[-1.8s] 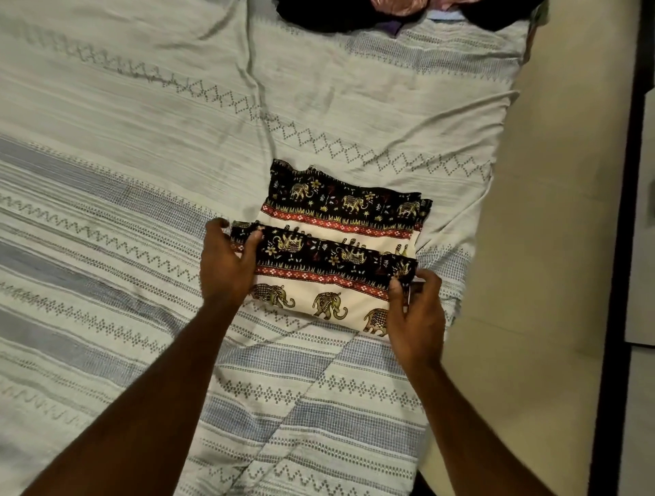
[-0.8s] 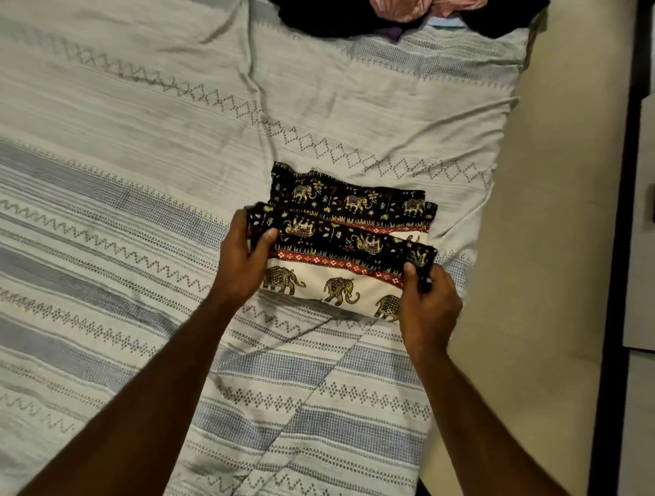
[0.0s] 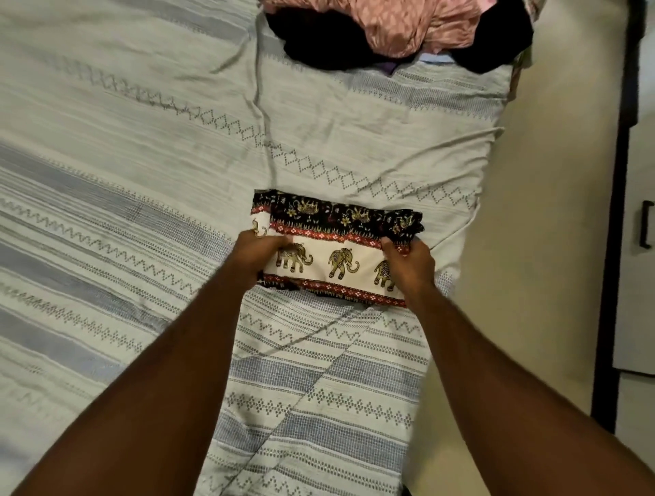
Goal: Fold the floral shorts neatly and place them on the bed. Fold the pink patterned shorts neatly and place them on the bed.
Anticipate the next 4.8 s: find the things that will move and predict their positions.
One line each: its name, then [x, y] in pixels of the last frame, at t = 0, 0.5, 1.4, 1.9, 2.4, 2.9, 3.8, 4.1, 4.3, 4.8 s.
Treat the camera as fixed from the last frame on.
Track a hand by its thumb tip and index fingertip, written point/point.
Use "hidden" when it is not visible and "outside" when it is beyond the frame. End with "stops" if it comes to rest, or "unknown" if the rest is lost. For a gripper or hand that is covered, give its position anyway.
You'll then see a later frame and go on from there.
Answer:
elephant-print shorts: [338, 248] [342, 226] outside outside outside [135, 8] [157, 42] stops
salmon-pink leaf-patterned shorts: [394, 23] [394, 23] [394, 23] [394, 23] [394, 23] [394, 23] [394, 23] [341, 30] [359, 11] outside
left hand: [292, 242]/[284, 244] [192, 243]/[239, 227] [293, 28]/outside [176, 9]/outside outside [89, 49]/[61, 40] [244, 19]/[228, 11] outside outside outside
right hand: [384, 236]/[396, 239] [469, 156]/[468, 114] outside outside outside outside outside outside outside outside

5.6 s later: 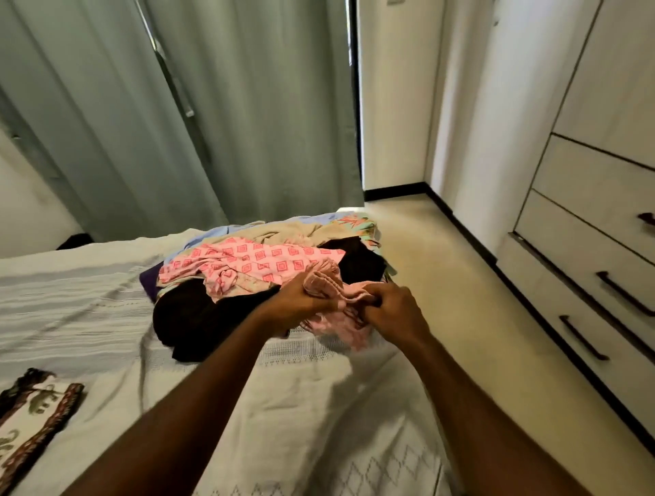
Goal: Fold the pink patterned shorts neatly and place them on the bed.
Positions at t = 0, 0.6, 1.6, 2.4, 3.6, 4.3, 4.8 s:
salmon-pink leaf-patterned shorts: [338, 305] [264, 236] [216, 278] [246, 256] [250, 263] [233, 263] [238, 147]
left hand: [341, 303]/[341, 293] [84, 86]/[80, 89] outside outside outside outside outside
right hand: [359, 303]/[351, 288] [289, 179]/[339, 192] [92, 208]/[100, 161] [284, 2]/[299, 58] outside/[361, 32] [319, 105]/[362, 134] outside

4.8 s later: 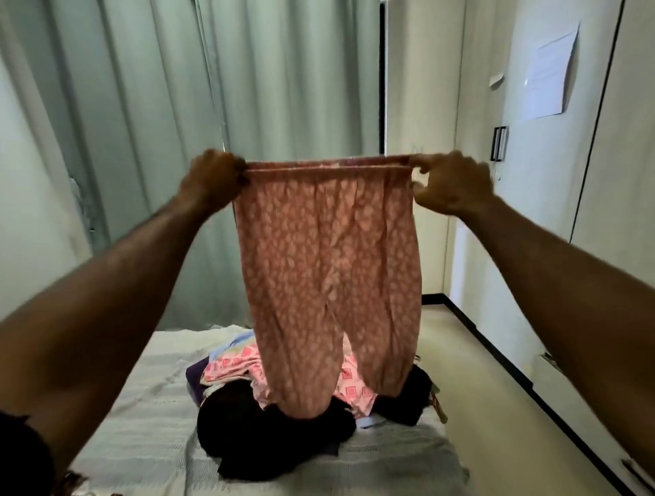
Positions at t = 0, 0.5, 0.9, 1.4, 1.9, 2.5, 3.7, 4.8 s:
salmon-pink leaf-patterned shorts: [330, 271] [342, 346] [347, 438] [349, 465] [349, 463] [307, 463] [312, 462] outside
left hand: [240, 179]/[241, 175] [254, 359]/[258, 358] outside outside outside outside outside outside
right hand: [401, 184]/[401, 161] [429, 379]/[432, 374] outside outside outside outside outside outside

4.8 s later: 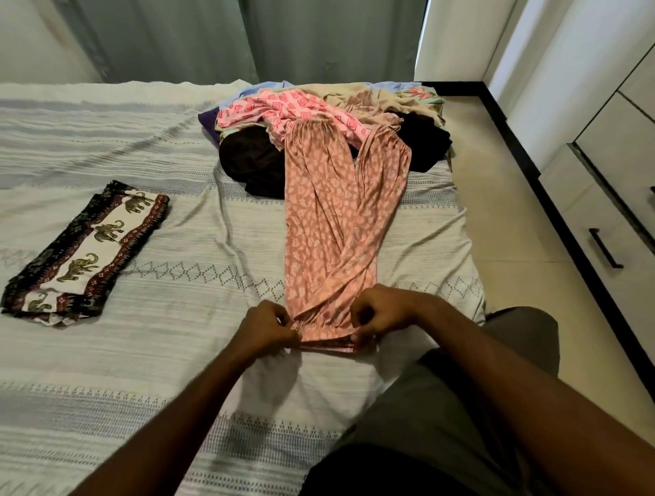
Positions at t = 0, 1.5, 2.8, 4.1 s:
salmon-pink leaf-patterned shorts: [338, 230] [337, 195] [330, 241] [331, 241]
left hand: [298, 339]/[288, 337] [335, 116]/[343, 123] [279, 189]/[277, 202] [307, 319]/[282, 305]
right hand: [352, 339]/[361, 332] [345, 107]/[350, 108] [358, 177]/[369, 164] [381, 334]/[342, 310]

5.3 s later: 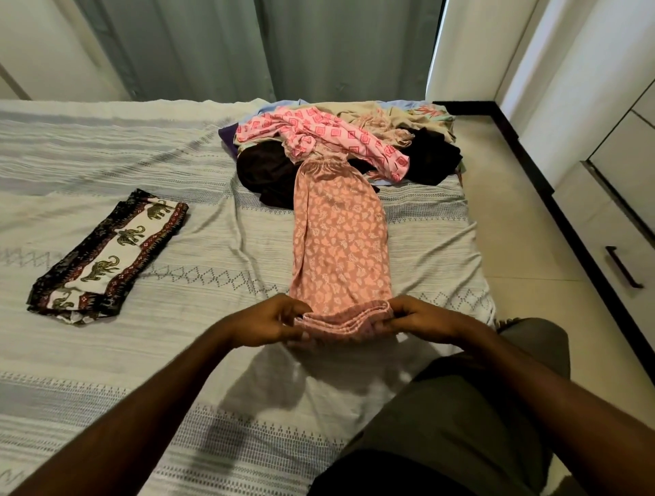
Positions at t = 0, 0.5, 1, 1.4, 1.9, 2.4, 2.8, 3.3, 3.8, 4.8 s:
salmon-pink leaf-patterned shorts: [341, 245] [339, 242] [340, 244] [341, 243] [341, 245] [341, 252] [341, 242] [341, 259] stops
left hand: [310, 338]/[318, 330] [314, 258]/[312, 273] [306, 249]/[302, 249] [327, 284]/[320, 261] [308, 317]/[308, 282] [303, 265]/[298, 285] [313, 221]/[311, 254] [291, 251]/[284, 261] [296, 233]/[289, 244] [294, 268]/[301, 263]
right hand: [377, 328]/[363, 327] [362, 250]/[370, 284] [383, 259]/[389, 265] [357, 278]/[362, 256] [376, 314]/[364, 270] [387, 275]/[386, 287] [374, 230]/[388, 237] [386, 251]/[394, 238] [371, 234]/[380, 246] [392, 271]/[378, 258]

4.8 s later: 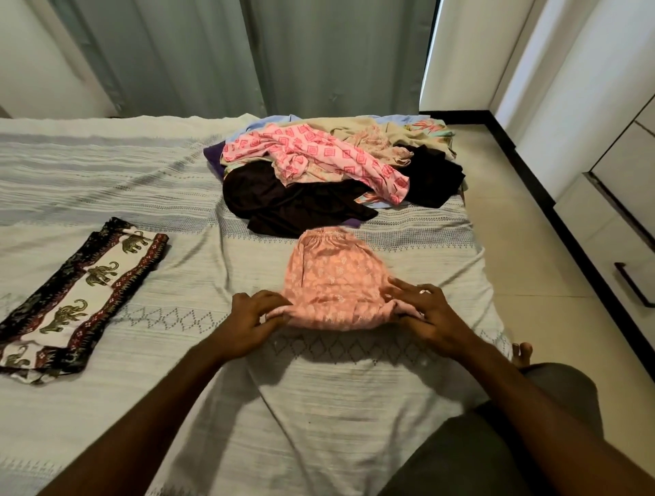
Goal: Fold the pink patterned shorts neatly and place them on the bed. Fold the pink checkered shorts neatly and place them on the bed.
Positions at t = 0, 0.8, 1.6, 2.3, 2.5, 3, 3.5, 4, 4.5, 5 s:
salmon-pink leaf-patterned shorts: [340, 284] [338, 282] [107, 255] [86, 295] stops
bright pink checkered shorts: [315, 152] [315, 152] [315, 152] [315, 152] [315, 152] [320, 157] [310, 168] [338, 238] [387, 228] [419, 193]
left hand: [285, 315]/[293, 306] [318, 269]/[305, 268] [31, 263]/[26, 263] [167, 225]/[148, 226] [235, 204]/[222, 204] [268, 193]/[271, 191] [267, 171]/[292, 184] [318, 215]/[319, 195] [372, 240]/[377, 232] [365, 119]/[367, 115]
right hand: [397, 316]/[380, 299] [359, 278]/[372, 271] [139, 231]/[136, 202] [226, 233]/[224, 224] [295, 203]/[290, 202] [288, 187]/[284, 177] [310, 195]/[315, 199] [337, 216]/[344, 203] [412, 181]/[418, 169] [530, 152]/[543, 168]

